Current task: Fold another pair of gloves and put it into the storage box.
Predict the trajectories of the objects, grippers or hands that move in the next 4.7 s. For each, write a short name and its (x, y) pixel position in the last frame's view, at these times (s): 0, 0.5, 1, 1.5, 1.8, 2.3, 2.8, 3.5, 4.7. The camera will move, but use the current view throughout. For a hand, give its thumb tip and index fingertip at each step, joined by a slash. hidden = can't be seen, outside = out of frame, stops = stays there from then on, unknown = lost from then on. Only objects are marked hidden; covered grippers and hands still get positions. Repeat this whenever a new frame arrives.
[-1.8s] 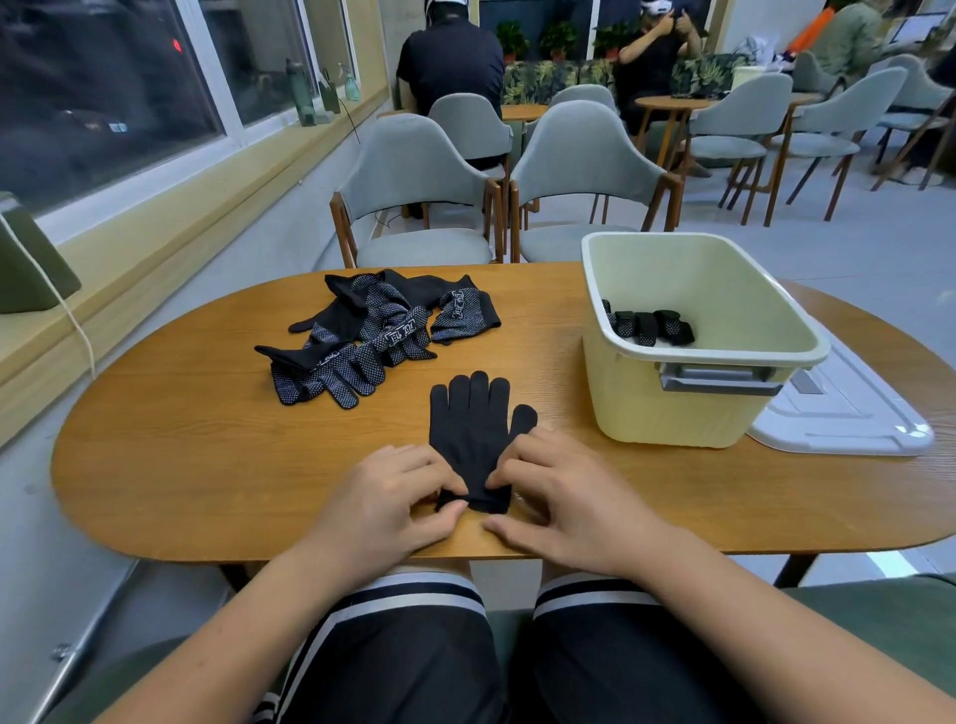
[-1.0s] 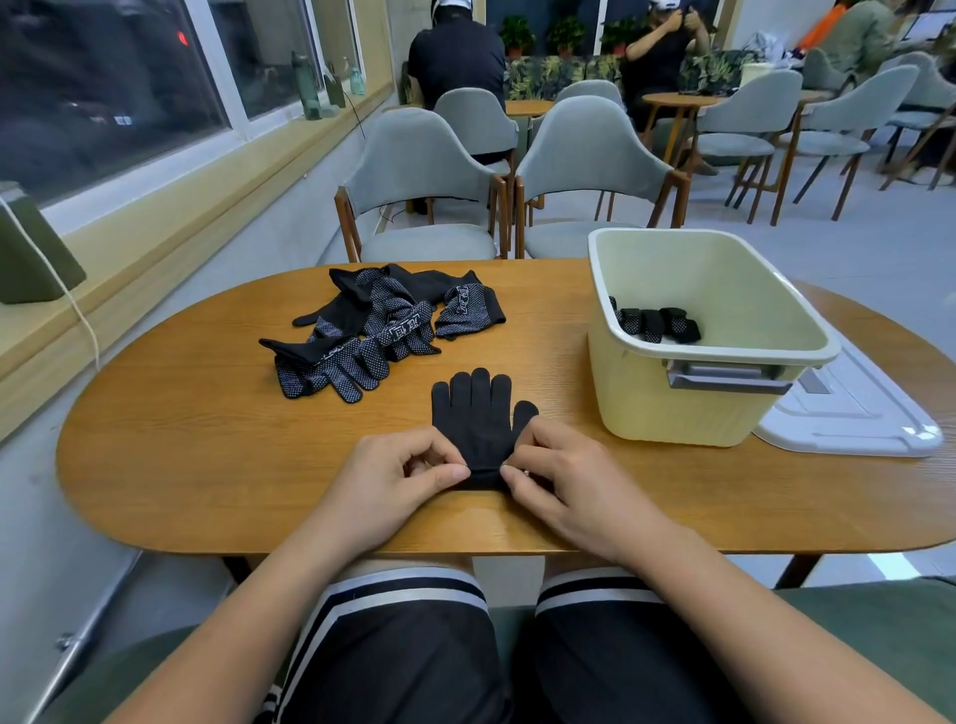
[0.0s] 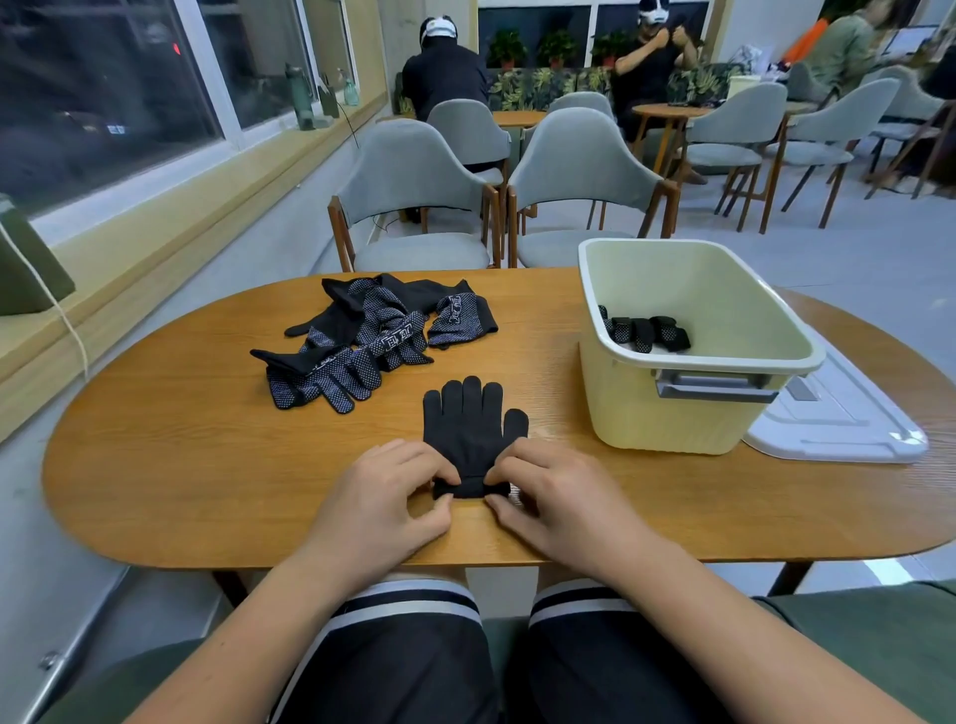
left hand: (449, 501)/(459, 484) (441, 485)/(442, 492) (446, 484)/(451, 479) (447, 490)/(457, 478) (450, 496)/(458, 478) (444, 473)/(443, 484) (442, 475)/(456, 471) (450, 497)/(454, 482) (428, 473)/(447, 466)
right hand: (491, 499)/(490, 484) (499, 483)/(490, 482) (502, 477)/(492, 470) (497, 488)/(490, 475) (498, 487)/(491, 475) (496, 475)/(500, 478) (509, 478)/(490, 471) (499, 489)/(492, 473) (484, 463)/(488, 464)

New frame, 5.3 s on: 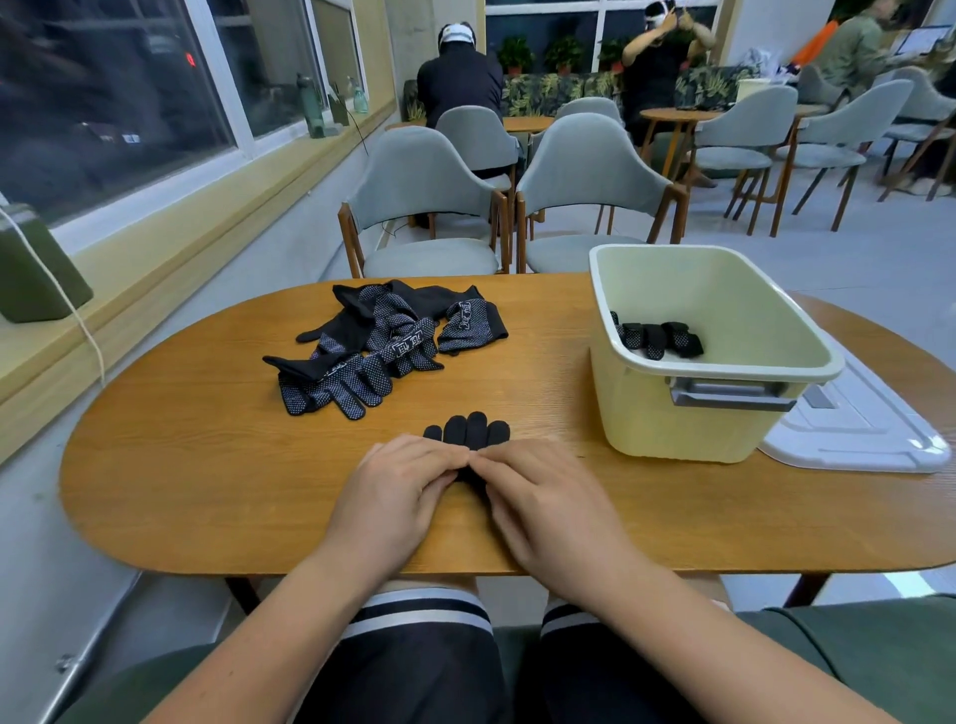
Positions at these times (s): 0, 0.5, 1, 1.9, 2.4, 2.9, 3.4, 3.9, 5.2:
stacked pair of black gloves: (469, 442) (474, 441) (472, 434) (469, 415) (471, 411) (476, 405) (463, 389) (518, 283) (655, 338)
left hand: (451, 469)/(469, 457) (451, 439)/(474, 431) (451, 440)/(460, 428) (451, 401)/(470, 389) (453, 425)/(459, 393) (463, 415)/(468, 380) (451, 395)/(459, 358) (501, 303)/(512, 255) (636, 350)/(640, 321)
right hand: (497, 491)/(478, 458) (499, 503)/(484, 451) (498, 470)/(485, 428) (480, 420)/(494, 383) (488, 419)/(493, 400) (493, 413)/(495, 396) (477, 395)/(478, 376) (538, 281)/(530, 254) (665, 344)/(680, 323)

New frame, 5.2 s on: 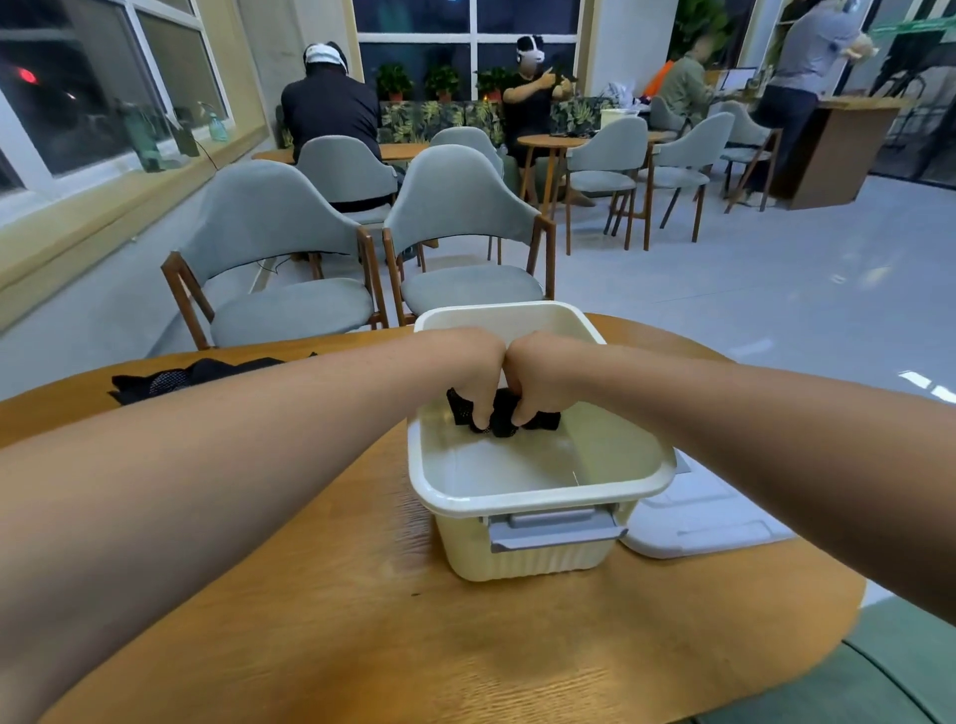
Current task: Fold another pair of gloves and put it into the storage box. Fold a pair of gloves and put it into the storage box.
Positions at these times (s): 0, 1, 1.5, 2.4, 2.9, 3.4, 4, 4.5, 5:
stacked pair of black gloves: (503, 413) (499, 435) stops
black dotted grip glove: (121, 499) (121, 499) (121, 499) (173, 468) (199, 494) (200, 521) (180, 516) (153, 470) (178, 518)
left hand: (487, 427)/(485, 394) (479, 373)/(459, 362) (240, 396)/(226, 388) (172, 460)/(168, 446) (203, 488)/(198, 474) (215, 527)/(216, 478) (185, 483)/(189, 464) (121, 408)/(99, 395) (110, 504)/(133, 497)
right hand: (517, 416)/(528, 394) (488, 357)/(515, 350) (221, 394)/(268, 386) (255, 538)/(260, 526) (265, 547)/(259, 537) (264, 548)/(258, 548) (263, 550)/(259, 551) (158, 528)/(121, 607) (263, 453)/(161, 494)

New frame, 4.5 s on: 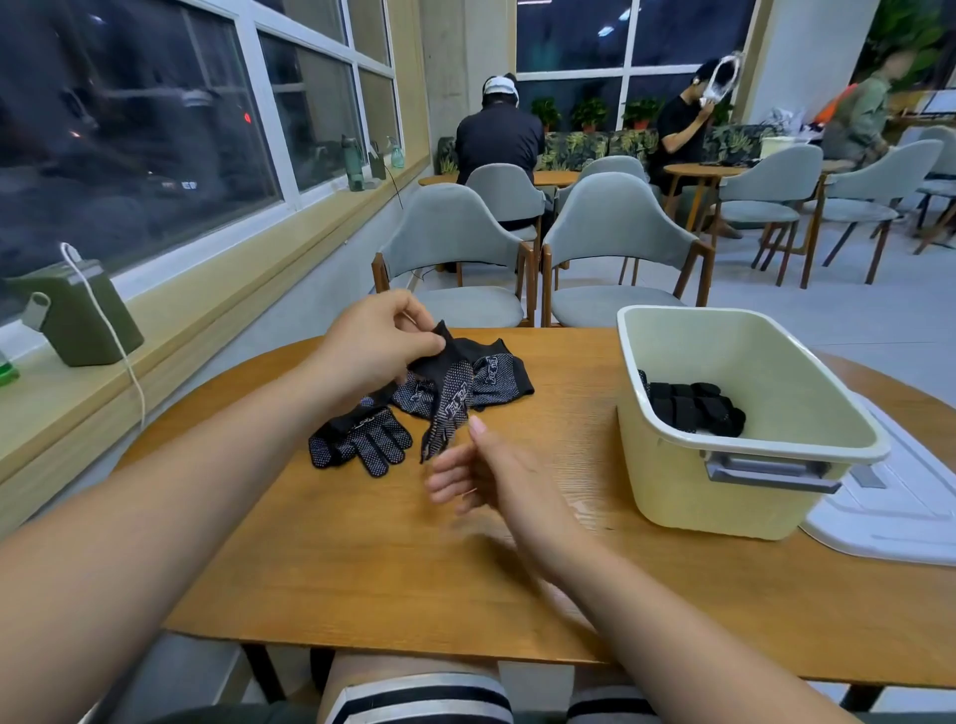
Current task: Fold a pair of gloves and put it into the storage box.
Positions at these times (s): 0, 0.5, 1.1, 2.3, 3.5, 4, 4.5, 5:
black dotted grip glove: (447, 388) (466, 422) (490, 486) (485, 527) stops
black dotted grip glove: (500, 378) (500, 378) (500, 378) (500, 378) (511, 375) (499, 402) (476, 420) (475, 402)
left hand: (438, 341)/(427, 331) (439, 399)/(455, 397) (465, 528)/(481, 536) (484, 434)/(489, 449) (508, 386)/(509, 339) (530, 376)/(499, 384) (473, 416)/(480, 406) (467, 382)/(487, 370)
right hand: (470, 419)/(435, 469) (529, 386)/(447, 407) (539, 378)/(469, 425) (529, 413)/(509, 438) stops

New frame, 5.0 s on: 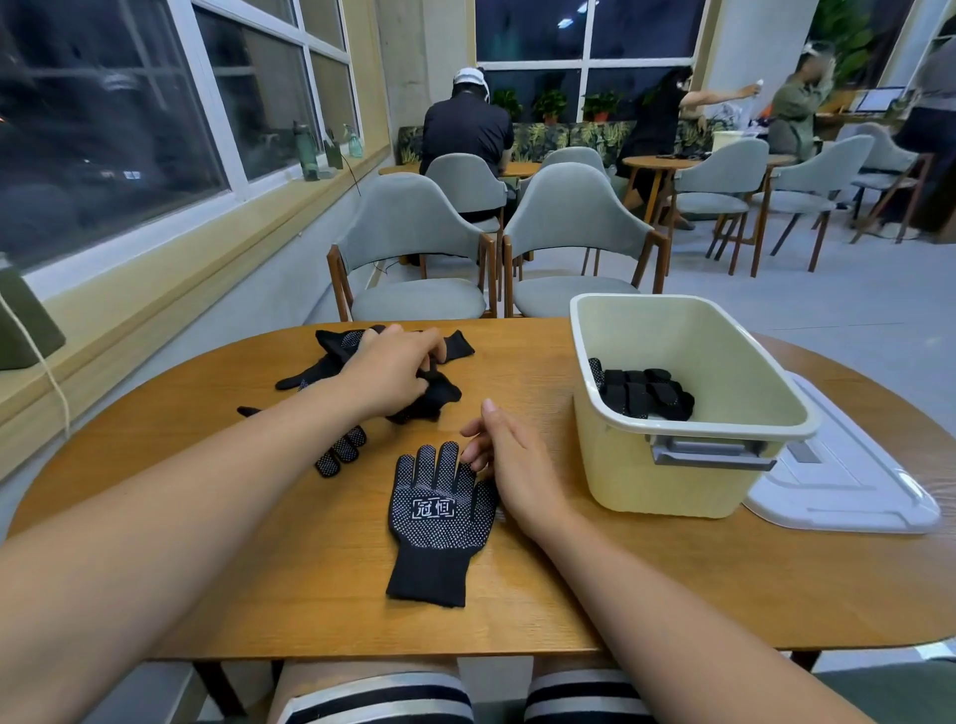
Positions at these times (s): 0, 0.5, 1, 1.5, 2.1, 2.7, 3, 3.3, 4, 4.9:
black dotted grip glove: (429, 396) (440, 367) (442, 378) (454, 420) (446, 491) (444, 513) (432, 511) (433, 510) (434, 502) (434, 517)
left hand: (420, 375)/(441, 362) (421, 335)/(422, 329) (428, 336)/(423, 328) (421, 472)/(422, 461) (430, 572)/(432, 562) (408, 513)/(409, 520) (382, 466)/(391, 463) (394, 455)/(408, 440) (397, 447)/(392, 430) (409, 453)/(395, 434)
right hand: (488, 401)/(465, 438) (487, 401)/(464, 439) (507, 366)/(425, 420) (502, 355)/(422, 404) (499, 381)/(451, 435) (484, 405)/(467, 402) (445, 535)/(448, 515) (440, 589)/(444, 553) (457, 550)/(448, 539) (421, 600)/(418, 591)

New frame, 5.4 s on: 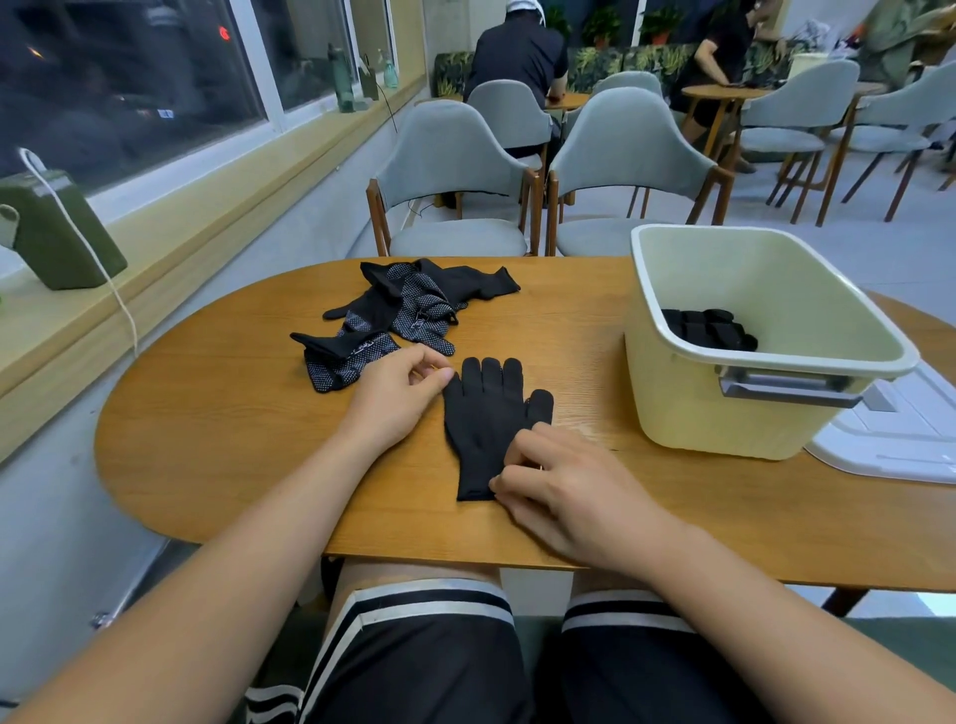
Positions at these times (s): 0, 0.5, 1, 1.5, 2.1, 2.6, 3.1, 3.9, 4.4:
left hand: (448, 371)/(451, 369) (467, 364)/(465, 366) (473, 366)/(467, 372) (517, 367)/(509, 361) (535, 367)/(528, 362) (545, 395)/(536, 391) (542, 404)/(533, 395) (501, 413)/(503, 406) (491, 506)/(491, 488)
right hand: (504, 490)/(506, 490) (510, 493)/(502, 491) (506, 502)/(504, 501) (503, 503)/(503, 497) (500, 507)/(502, 495) (500, 506)/(502, 493) (499, 509)/(503, 494) (504, 494)/(508, 484) (497, 506)/(504, 486)

